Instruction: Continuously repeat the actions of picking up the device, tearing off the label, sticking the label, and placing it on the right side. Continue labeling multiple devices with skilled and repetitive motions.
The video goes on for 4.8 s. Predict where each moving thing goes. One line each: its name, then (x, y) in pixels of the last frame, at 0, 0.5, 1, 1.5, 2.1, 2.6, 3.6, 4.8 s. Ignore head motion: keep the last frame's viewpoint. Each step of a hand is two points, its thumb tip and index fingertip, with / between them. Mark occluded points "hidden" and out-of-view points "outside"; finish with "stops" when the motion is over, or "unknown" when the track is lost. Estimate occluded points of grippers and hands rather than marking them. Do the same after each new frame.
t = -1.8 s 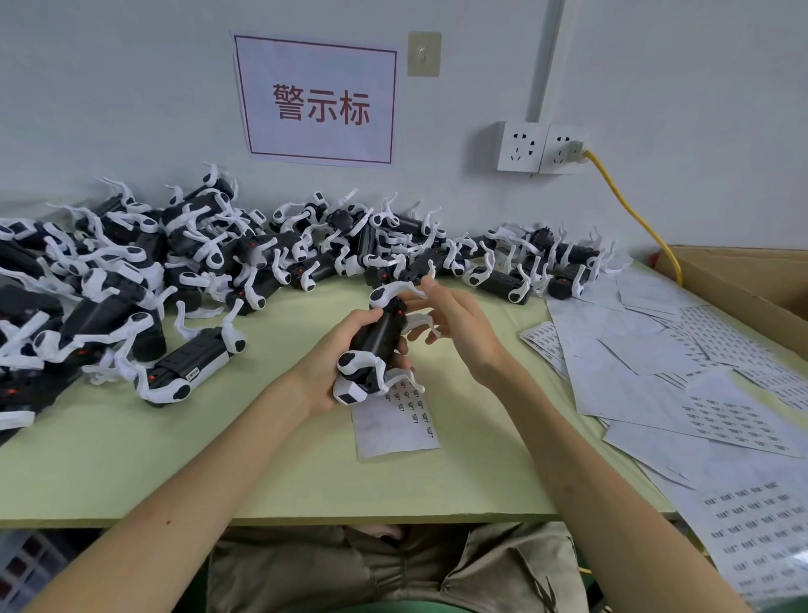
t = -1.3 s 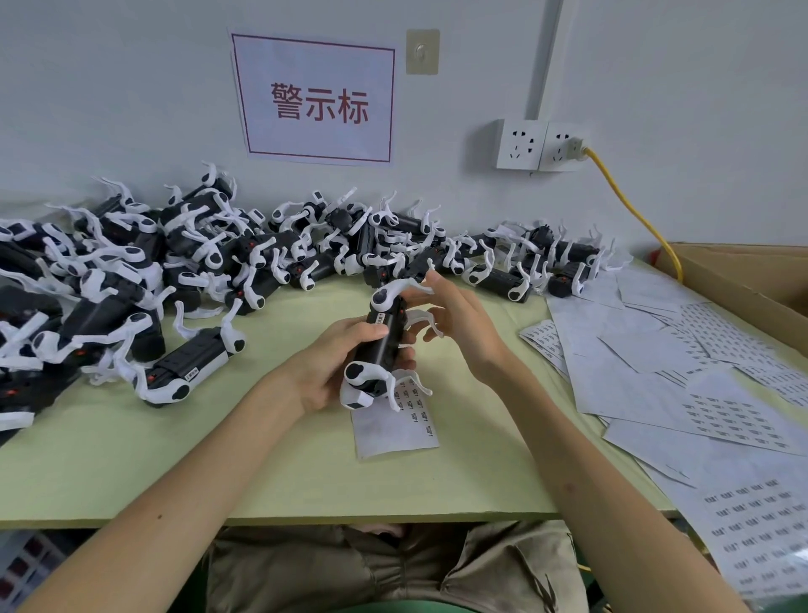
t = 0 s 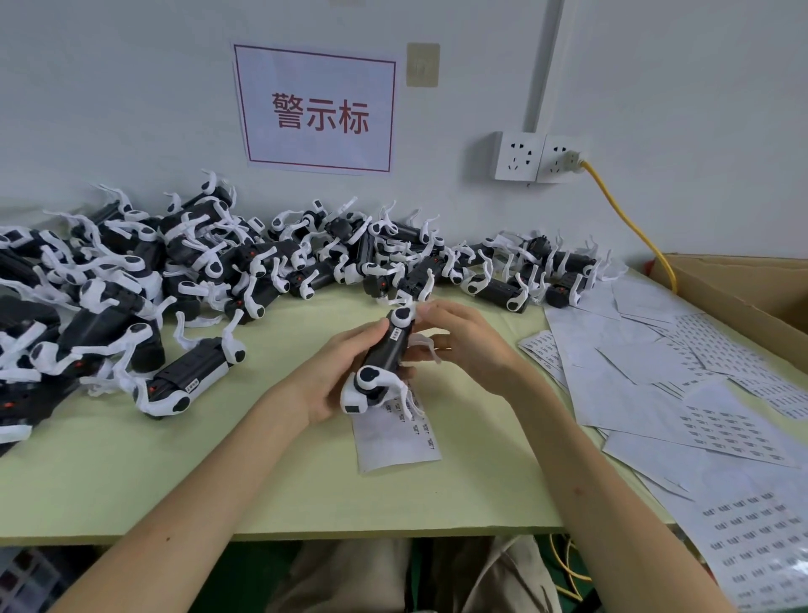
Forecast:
black and white robot dog toy: (384, 356) (400, 317) (380, 315) (652, 173) hidden hidden hidden hidden
black and white robot dog toy: (189, 372) (189, 372) (189, 372) (189, 372) (189, 372) (189, 372) (341, 338) (359, 332)
black and white robot dog toy: hidden hidden hidden (418, 282) (418, 282) (418, 282) (388, 290) (413, 315)
small sheet of sticker labels: (394, 426) (394, 426) (394, 426) (394, 426) (394, 410) (384, 380) (402, 376) (402, 376)
left hand: (391, 319)/(415, 332) (375, 315)/(385, 305) (336, 283)/(362, 305) (321, 295)/(358, 314) (379, 348)/(393, 361) (390, 360)/(395, 336) (380, 359)/(384, 311) (326, 303)/(347, 302)
right hand: (415, 309)/(404, 323) (441, 296)/(429, 301) (424, 299)/(402, 308) (639, 272)/(598, 249) (478, 287)/(465, 286) (368, 307)/(386, 248) (394, 281)/(404, 299) (452, 313)/(436, 306)

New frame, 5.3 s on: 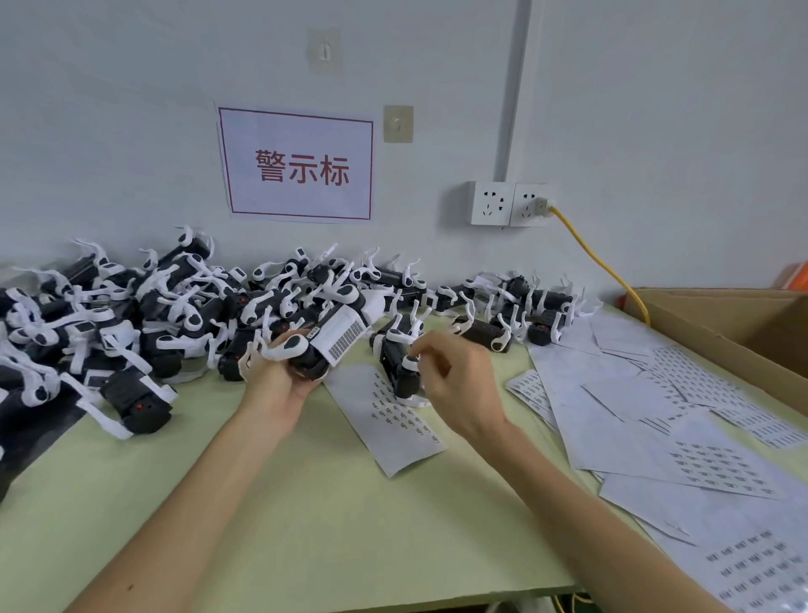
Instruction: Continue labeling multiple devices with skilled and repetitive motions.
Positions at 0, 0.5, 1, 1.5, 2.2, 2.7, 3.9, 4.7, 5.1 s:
black and white robot dog toy: (328, 339) (400, 354) (424, 344) (409, 362) (396, 369) (393, 377) (388, 383) (351, 374) (353, 369)
white barcode label: (338, 334) (410, 352) (424, 339) (407, 354) (401, 363) (402, 373) (398, 376) (406, 369) (499, 253)
left hand: (310, 344)/(318, 329) (344, 358)/(360, 366) (359, 414)/(371, 395) (393, 376)/(405, 379) (380, 368)/(394, 373) (381, 376)/(386, 385) (387, 382)/(389, 385) (346, 360)/(353, 362) (349, 353)/(361, 367)
right hand: (428, 355)/(412, 358) (400, 358)/(394, 347) (431, 332)/(420, 347) (414, 347)/(402, 364) (387, 376)/(388, 364) (375, 398)/(401, 378) (383, 399)/(396, 381) (388, 389)/(414, 373) (462, 287)/(514, 241)

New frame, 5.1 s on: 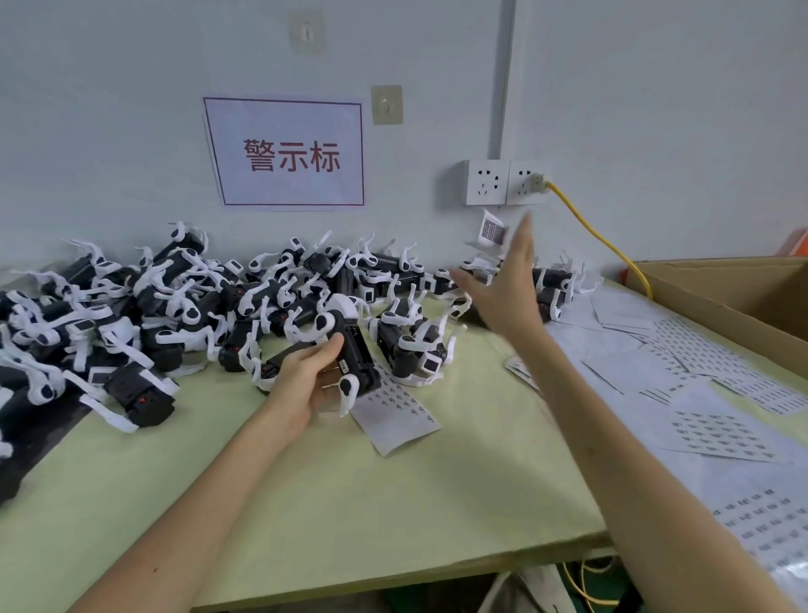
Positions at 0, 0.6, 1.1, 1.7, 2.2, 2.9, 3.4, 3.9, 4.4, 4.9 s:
black and white robot dog toy: (350, 354) (373, 360) (373, 351) (407, 334) outside hidden hidden hidden hidden hidden
black and white robot dog toy: (285, 363) (285, 363) (285, 363) (285, 363) (285, 363) (284, 360) (298, 360) (335, 376) (372, 354) (367, 336)
left hand: (345, 338)/(359, 352) (362, 348)/(386, 356) (377, 362)/(390, 356) (346, 345)/(354, 369) (352, 376)/(361, 386) (315, 351)/(304, 355) (282, 352)/(292, 345) (289, 322)/(297, 316) (351, 353)/(359, 352) (366, 353)/(373, 356)
right hand: (456, 267)/(507, 217) (372, 398)/(379, 347) (388, 378)/(381, 354) (436, 331)/(417, 345) (667, 278)/(647, 267) (405, 343)/(384, 345) (398, 348)/(379, 349) (364, 367)/(358, 381) (361, 349)/(384, 335) (380, 331)/(369, 310)

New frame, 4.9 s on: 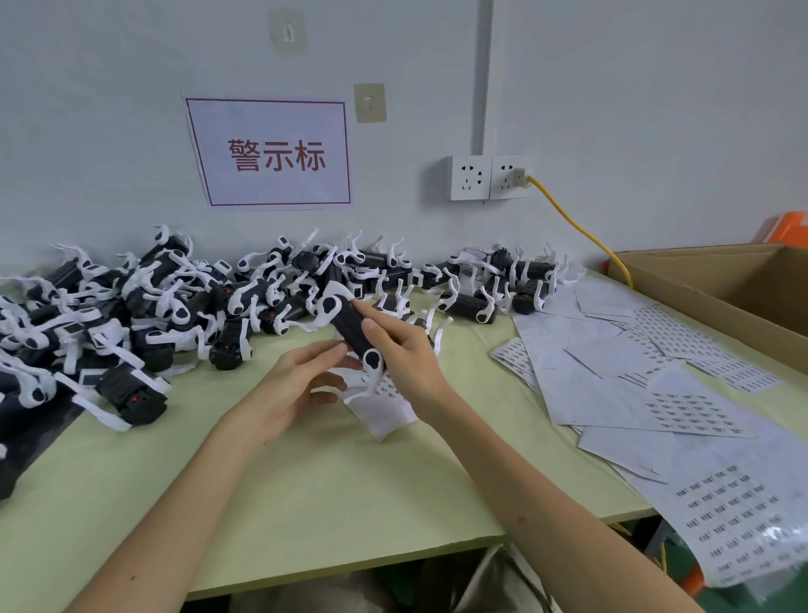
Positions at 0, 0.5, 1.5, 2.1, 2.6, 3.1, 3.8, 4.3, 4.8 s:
black and white robot dog toy: (353, 329) (324, 333) (277, 336) (274, 317) (295, 320) (297, 319) (308, 322) (312, 327) (297, 322)
small sheet of sticker labels: (379, 399) (379, 399) (365, 389) (356, 327) (339, 340) (342, 336) (339, 355) (347, 360) (344, 366)
left hand: (353, 345)/(361, 348) (329, 331)/(338, 333) (275, 320)/(292, 316) (307, 323)/(316, 313) (336, 350)/(340, 334) (339, 353)/(345, 335) (345, 362)/(346, 343) (345, 367)/(352, 344) (321, 348)/(311, 331)
right hand: (366, 324)/(356, 304) (359, 348)/(337, 320) (365, 394)/(386, 371) (384, 326)/(376, 311) (366, 342)/(365, 314) (352, 349)/(355, 326) (357, 351)/(359, 349) (371, 344)/(371, 358) (388, 332)/(377, 331)

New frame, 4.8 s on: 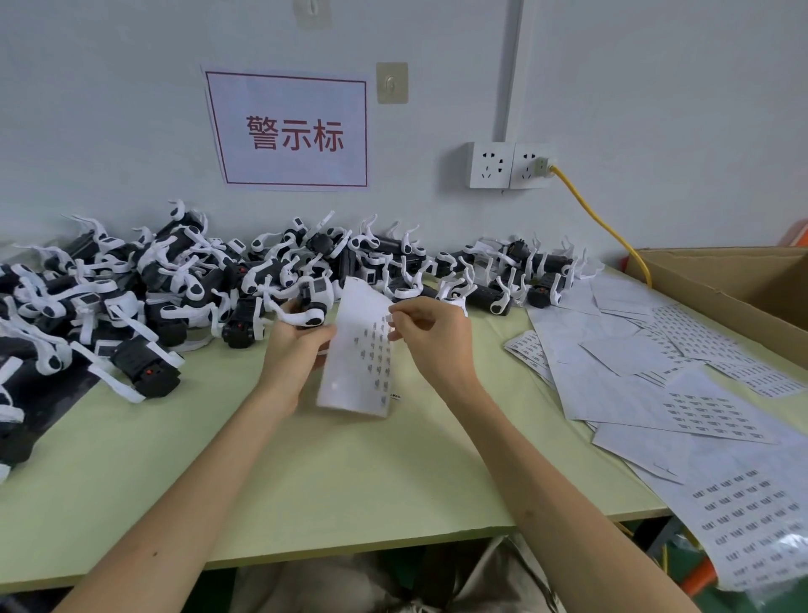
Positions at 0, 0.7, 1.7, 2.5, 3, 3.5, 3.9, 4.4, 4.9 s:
black and white robot dog toy: (312, 303) (327, 301) (334, 302) (321, 309) (342, 299) (381, 277) (363, 340) (312, 327) (324, 338)
small sheet of sticker labels: (359, 349) (360, 366) stops
left hand: (334, 331)/(325, 313) (345, 316)/(355, 320) (350, 321)/(356, 337) (287, 286)/(321, 321) (301, 283)/(349, 300) (322, 327)/(333, 323) (350, 306)/(387, 343) (328, 308)/(338, 312) (351, 320)/(379, 322)
right hand: (403, 318)/(391, 316) (393, 323)/(380, 305) (388, 327)/(390, 331) (421, 276)/(385, 283) (350, 339)/(391, 264) (425, 301)/(418, 265) (405, 322)/(380, 277) (423, 296)/(418, 298) (388, 327)/(389, 323)

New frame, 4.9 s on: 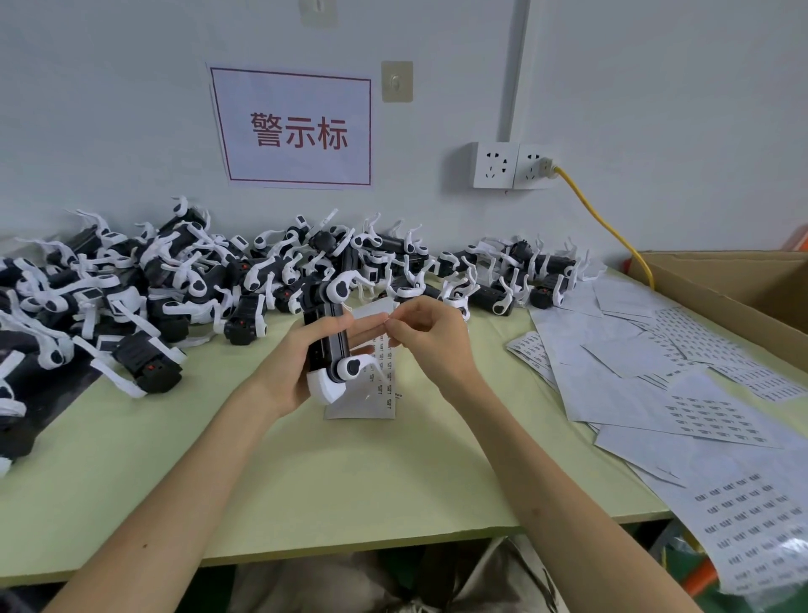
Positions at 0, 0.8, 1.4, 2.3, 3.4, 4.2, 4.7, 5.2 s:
black and white robot dog toy: (327, 336) (324, 336) (325, 339) (328, 341) (317, 331) (334, 344) (324, 341) (339, 349)
left hand: (354, 318)/(382, 321) (348, 302)/(367, 314) (354, 308)/(374, 319) (351, 315)/(377, 317) (306, 275)/(336, 311) (338, 287)/(360, 325) (320, 281)/(361, 307) (317, 281)/(381, 315)
right hand: (391, 326)/(392, 322) (385, 318)/(387, 321) (390, 322)/(395, 329) (390, 316)/(385, 320) (387, 312)/(385, 315) (389, 312)/(391, 322) (384, 313)/(385, 323) (361, 334)/(363, 342)

